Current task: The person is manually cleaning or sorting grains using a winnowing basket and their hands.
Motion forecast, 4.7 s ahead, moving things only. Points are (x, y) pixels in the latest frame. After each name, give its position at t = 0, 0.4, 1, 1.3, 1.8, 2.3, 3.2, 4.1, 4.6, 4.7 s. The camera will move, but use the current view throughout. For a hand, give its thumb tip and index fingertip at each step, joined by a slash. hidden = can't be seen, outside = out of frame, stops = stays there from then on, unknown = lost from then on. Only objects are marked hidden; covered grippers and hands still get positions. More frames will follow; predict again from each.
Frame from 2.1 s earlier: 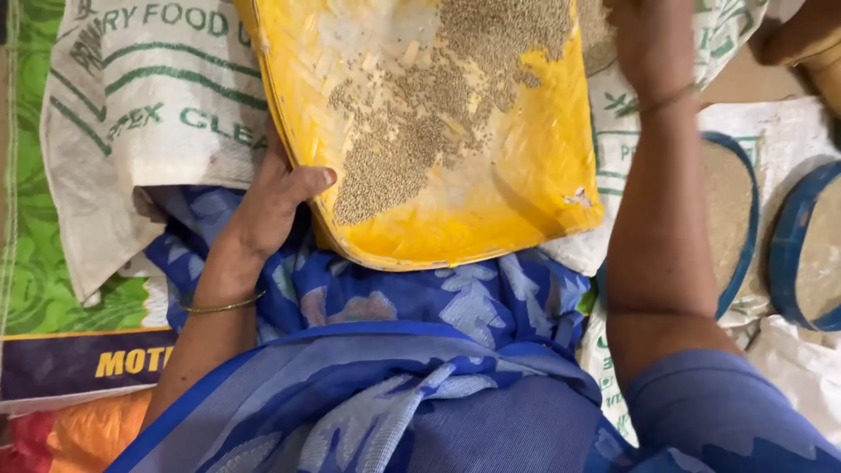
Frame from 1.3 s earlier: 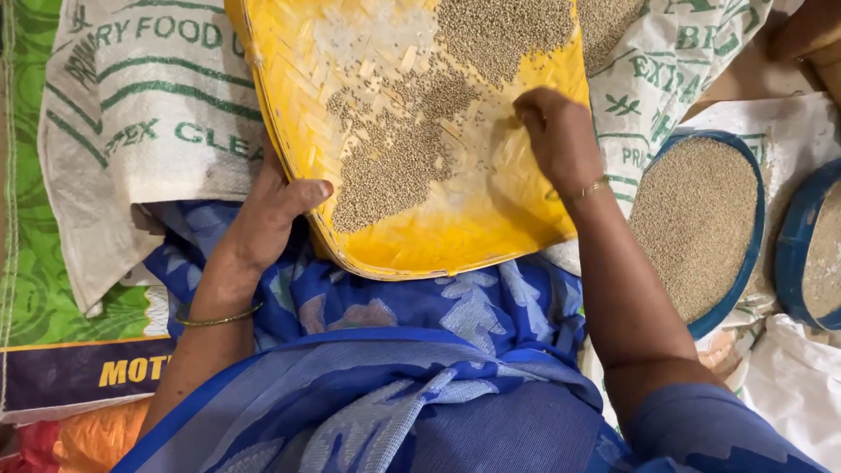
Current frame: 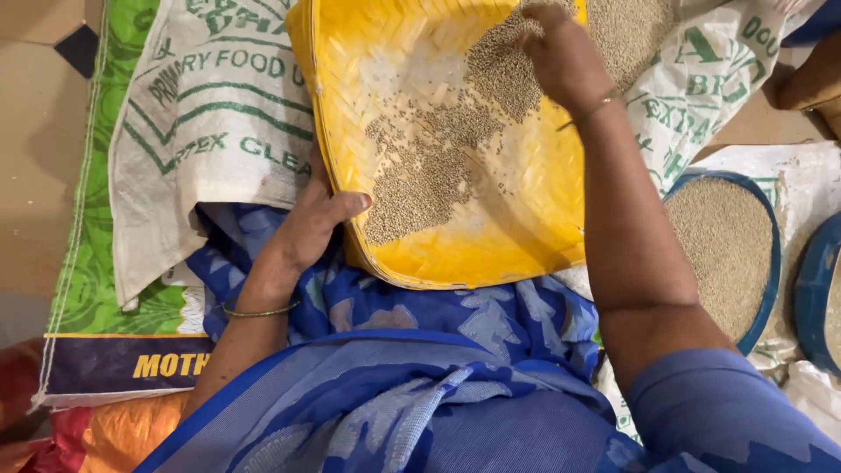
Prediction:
yellow winnowing basket: (447, 134) (455, 135) (459, 136) (461, 136) (458, 137) (451, 138) (450, 142) (443, 105) (453, 122) (455, 114)
left hand: (365, 202)/(342, 124) (366, 194)/(342, 115) (366, 190)/(347, 118) (369, 193)/(352, 122) (366, 191)/(356, 129) (364, 190)/(351, 123) (370, 199)/(340, 111) (346, 211)/(344, 173) (349, 211)/(349, 168) (350, 209)/(351, 164)
right hand: (516, 44)/(515, 22) (469, 233)/(425, 205) (460, 215)/(440, 172) (512, 127)/(508, 81) (503, 127)/(471, 104) (518, 90)/(504, 80) (498, 83)/(499, 81) (266, 214)/(240, 95) (228, 125)/(173, 35) (256, 95)/(205, 12)

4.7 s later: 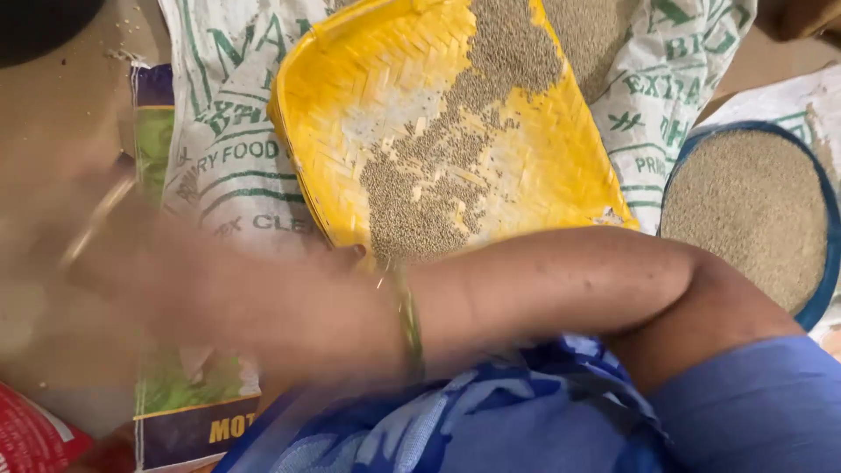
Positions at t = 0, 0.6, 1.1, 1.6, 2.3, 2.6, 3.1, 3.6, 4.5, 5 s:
yellow winnowing basket: (440, 145) (452, 148) (447, 159) (449, 161) (444, 141) (449, 137) (446, 141) stops
left hand: (357, 249)/(356, 206) (369, 228)/(348, 168) (367, 231)/(344, 169) (366, 233)/(348, 174) (368, 227)/(362, 180) (371, 224)/(365, 180) (368, 225)/(362, 179) (367, 225)/(362, 182) (364, 231)/(360, 194) (362, 237)/(359, 201)
right hand: (251, 182)/(199, 131) (433, 213)/(391, 176) (541, 182)/(518, 166) (513, 185)/(481, 162) (530, 107)/(512, 64) (496, 159)/(461, 129) (472, 190)/(441, 151) (493, 209)/(495, 168) (477, 132)/(471, 84) (527, 97)/(536, 53)

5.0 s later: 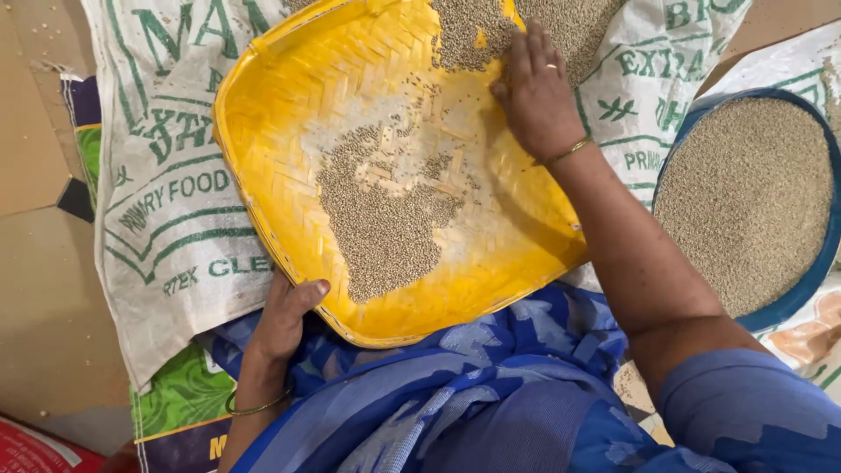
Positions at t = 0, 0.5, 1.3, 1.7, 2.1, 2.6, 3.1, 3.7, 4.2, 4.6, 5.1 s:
yellow winnowing basket: (397, 171) (397, 172) (396, 172) (400, 175) (409, 184) (412, 185) (414, 182) (401, 185) (283, 143) (292, 132) (378, 81)
left hand: (321, 288)/(318, 243) (322, 289)/(317, 245) (317, 287)/(316, 244) (317, 288)/(313, 241) (314, 293)/(313, 239) (311, 293)/(305, 234) (310, 293)/(294, 226) (296, 289)/(282, 229) (204, 201)/(229, 151) (173, 212)/(168, 157) (331, 159)/(310, 121)
right hand: (487, 102)/(490, 54) (488, 87)/(490, 38) (453, 124)/(416, 94) (465, 55)/(452, 41) (515, 95)/(485, 69) (437, 250)/(391, 226) (417, 168)/(380, 130) (515, 202)/(490, 174) (540, 193)/(531, 172) (547, 171)/(540, 144) (736, 182)/(750, 168)

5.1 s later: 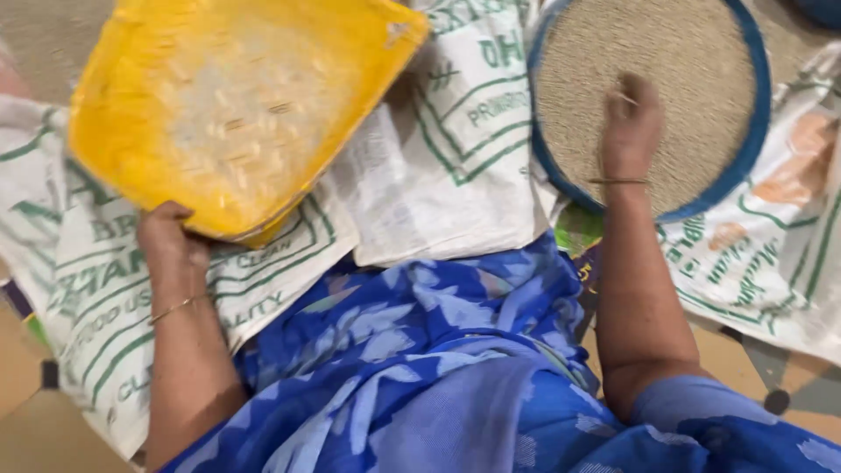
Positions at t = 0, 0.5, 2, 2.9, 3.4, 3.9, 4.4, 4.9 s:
yellow winnowing basket: (236, 105) (237, 28) (237, 28) (237, 28) (237, 28) (237, 28) (237, 28) (266, 45)
round blue sieve: (649, 99) (643, 115) (486, 112) (454, 37) outside (497, 88) (617, 107) (642, 121)
left hand: (181, 200)/(152, 168) (555, 134)/(545, 96) (359, 200)/(340, 191) (333, 182)/(275, 143) (331, 168)/(270, 124) (348, 159)/(292, 57) (271, 78)/(221, 16) (177, 168)/(181, 160)
right hand: (613, 95)/(624, 75) (779, 122)/(778, 129) (655, 30)/(688, 33) outside outside (626, 122)/(633, 127) (630, 214)/(626, 223) (574, 94)/(597, 81)

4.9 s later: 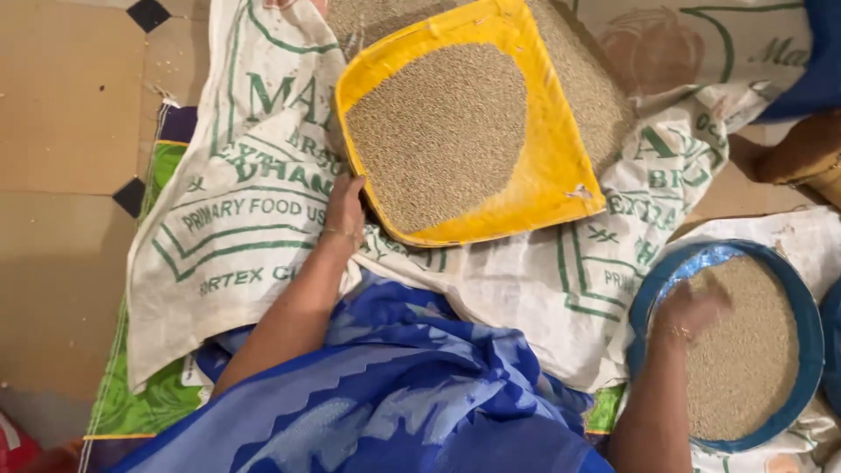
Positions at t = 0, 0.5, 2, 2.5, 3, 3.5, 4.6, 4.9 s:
yellow winnowing basket: (460, 129) (486, 144) (478, 110) (477, 110) (456, 121) (446, 131) (439, 128) (442, 136)
white sack sheet with green print: (440, 256) (373, 207) (453, 186) (447, 187) (448, 183) (433, 142) stops
left hand: (366, 175)/(368, 170) (232, 113)/(205, 105) (387, 148)/(385, 146) (381, 138)/(379, 139) (360, 133)/(362, 131) (333, 88)/(354, 103) (305, 170)/(313, 147) (291, 182)/(307, 164)
right hand: (679, 289)/(703, 289) (590, 188)/(593, 185) (376, 287)/(364, 256) (396, 216)/(400, 177) (427, 276)/(409, 267) (554, 158)/(557, 166) (590, 172)/(577, 189) (605, 176)/(585, 191)

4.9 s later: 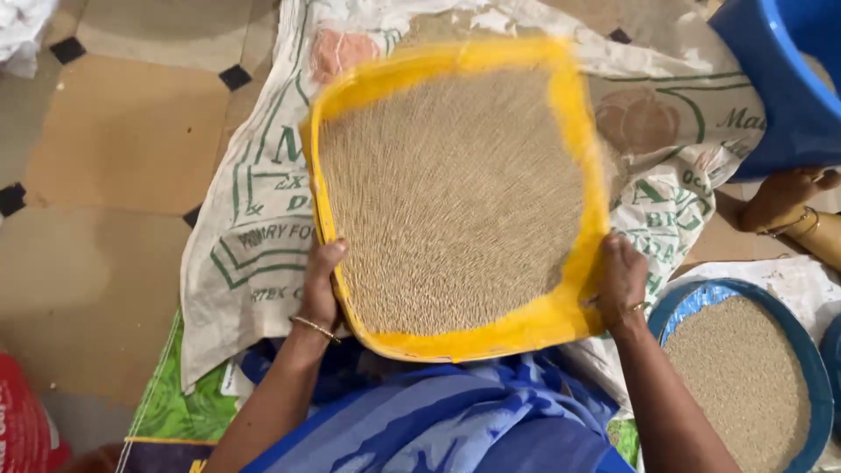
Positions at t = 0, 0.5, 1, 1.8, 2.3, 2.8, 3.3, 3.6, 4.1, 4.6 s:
yellow winnowing basket: (457, 204) (444, 225) (468, 218) (442, 233) (438, 232) (493, 204) (414, 233) (432, 176) (437, 190) (477, 146)
left hand: (339, 246)/(349, 231) (336, 235)/(344, 218) (353, 211)/(367, 207) (333, 238)/(345, 226) (329, 225)/(342, 220) (381, 204)/(380, 173) (303, 236)/(318, 220) (318, 234)/(311, 187) (319, 251)/(317, 216) (356, 191)/(339, 127)
right hand: (607, 237)/(590, 251) (586, 247)/(572, 259) (601, 253)/(589, 266) (578, 244)/(571, 257) (576, 244)/(567, 258) (615, 236)/(601, 249) (561, 258)/(551, 270) (580, 233)/(568, 245) (576, 235)/(566, 250) (598, 215)/(586, 229)

